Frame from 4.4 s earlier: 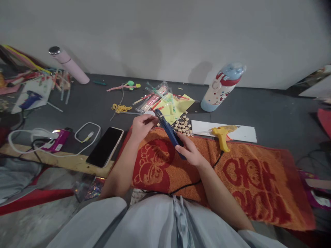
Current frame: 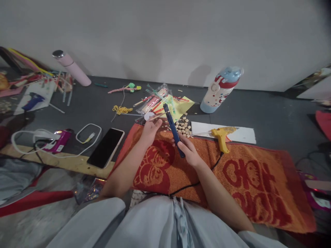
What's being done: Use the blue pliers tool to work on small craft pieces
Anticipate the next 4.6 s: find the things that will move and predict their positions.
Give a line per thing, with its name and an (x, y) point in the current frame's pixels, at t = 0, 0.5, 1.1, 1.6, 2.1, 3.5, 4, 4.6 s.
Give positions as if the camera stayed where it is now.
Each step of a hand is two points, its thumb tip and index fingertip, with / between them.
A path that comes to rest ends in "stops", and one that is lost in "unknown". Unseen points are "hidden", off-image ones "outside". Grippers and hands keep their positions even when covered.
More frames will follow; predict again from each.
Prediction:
blue pliers: (173, 127) (169, 133) (170, 134) (170, 132) (170, 131) (171, 130) (174, 127) (172, 128)
left hand: (162, 120)/(164, 116) (158, 118)/(160, 117) (159, 118)/(158, 119) (160, 117)/(156, 124) (159, 117)/(157, 120) (159, 119)/(159, 121) (172, 125)/(170, 122) (182, 136)/(178, 132)
right hand: (178, 143)/(172, 134) (175, 149)/(170, 135) (175, 149)/(170, 135) (173, 149)/(174, 132) (175, 147)/(174, 133) (176, 145)/(174, 133) (178, 141)/(173, 133) (177, 141)/(171, 133)

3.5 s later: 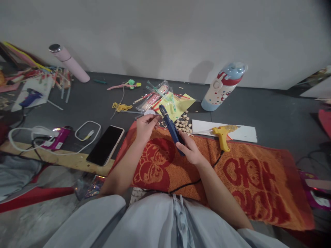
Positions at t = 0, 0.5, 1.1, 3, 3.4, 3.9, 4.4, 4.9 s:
left hand: (160, 117)/(160, 118) (173, 123)/(170, 120) (183, 134)/(178, 130) (159, 115)/(162, 113) (158, 114)/(161, 113) (160, 116)/(160, 116) (159, 119)/(157, 126) (160, 121)/(159, 124)
right hand: (176, 143)/(174, 131) (179, 139)/(173, 131) (177, 139)/(171, 131) (179, 145)/(169, 135) (178, 146)/(169, 134) (177, 145)/(174, 131) (175, 147)/(175, 131) (175, 150)/(174, 132)

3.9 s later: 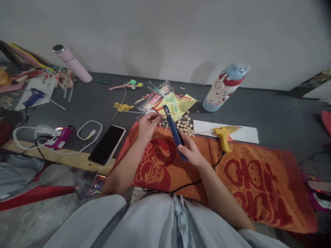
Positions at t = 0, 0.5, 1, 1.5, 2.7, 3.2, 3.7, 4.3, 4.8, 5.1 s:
thin craft stick: (159, 116) (156, 120) (154, 121) (153, 122) (156, 120) (157, 119) (156, 118) (153, 120) (153, 120) (155, 118)
left hand: (162, 116)/(161, 116) (160, 119)/(158, 126) (161, 121)/(160, 124) (161, 123)/(156, 130) (162, 119)/(160, 124) (162, 118)/(160, 123) (159, 119)/(157, 127) (160, 121)/(158, 127) (160, 120)/(156, 127) (161, 117)/(159, 123)
right hand: (178, 146)/(176, 132) (177, 148)/(176, 132) (177, 150)/(175, 132) (177, 153)/(177, 130) (177, 147)/(176, 131) (178, 145)/(175, 132) (178, 142)/(173, 134) (177, 146)/(174, 133) (176, 144)/(172, 136) (177, 141)/(174, 133)

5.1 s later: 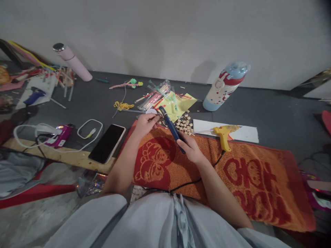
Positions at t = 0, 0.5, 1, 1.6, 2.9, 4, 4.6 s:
left hand: (161, 116)/(159, 122) (178, 132)/(179, 129) (179, 134)/(178, 129) (181, 134)/(177, 128) (161, 116)/(161, 113) (160, 117)/(160, 116) (159, 115)/(159, 115)
right hand: (177, 140)/(174, 132) (179, 139)/(173, 131) (177, 140)/(172, 129) (179, 139)/(172, 129) (178, 145)/(169, 134) (178, 141)/(172, 134) (177, 140)/(174, 144)

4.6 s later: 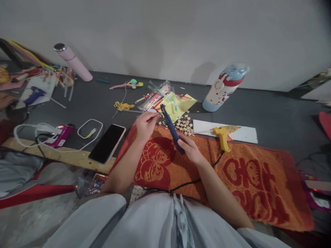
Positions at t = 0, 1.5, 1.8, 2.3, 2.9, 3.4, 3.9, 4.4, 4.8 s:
blue pliers: (171, 127) (170, 128) (170, 128) (170, 128) (170, 128) (176, 121) (175, 123) (176, 122) (172, 125)
left hand: (159, 115)/(160, 115) (157, 116)/(159, 119) (158, 116)/(159, 118) (158, 116)/(158, 123) (158, 116)/(158, 121) (180, 130)/(180, 126) (183, 131)/(180, 129) (180, 128)/(178, 127) (158, 117)/(160, 112)
right hand: (177, 140)/(174, 143) (175, 141)/(171, 135) (176, 141)/(170, 137) (176, 141)/(172, 132) (177, 140)/(172, 134) (181, 136)/(174, 129) stops

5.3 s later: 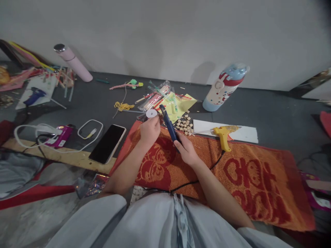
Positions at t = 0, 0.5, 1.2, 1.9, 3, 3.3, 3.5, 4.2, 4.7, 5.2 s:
blue pliers: (170, 127) (170, 128) (171, 128) (171, 128) (171, 128) (171, 128) (172, 129) (172, 129) (173, 129) (179, 126)
left hand: (157, 120)/(159, 126) (157, 120)/(159, 125) (156, 118)/(161, 118) (156, 119)/(160, 120) (158, 118)/(157, 126) (161, 117)/(158, 128) (162, 117)/(161, 128) (157, 121)/(160, 124) (155, 121)/(161, 121) (156, 116)/(156, 120)
right hand: (174, 141)/(171, 132) (174, 142)/(172, 132) (176, 141)/(173, 131) (176, 142)/(174, 131) (178, 140)/(172, 137) (177, 141)/(173, 133) (178, 142)/(175, 132) (178, 141)/(173, 134) (180, 138)/(178, 145) (185, 133)/(179, 141)

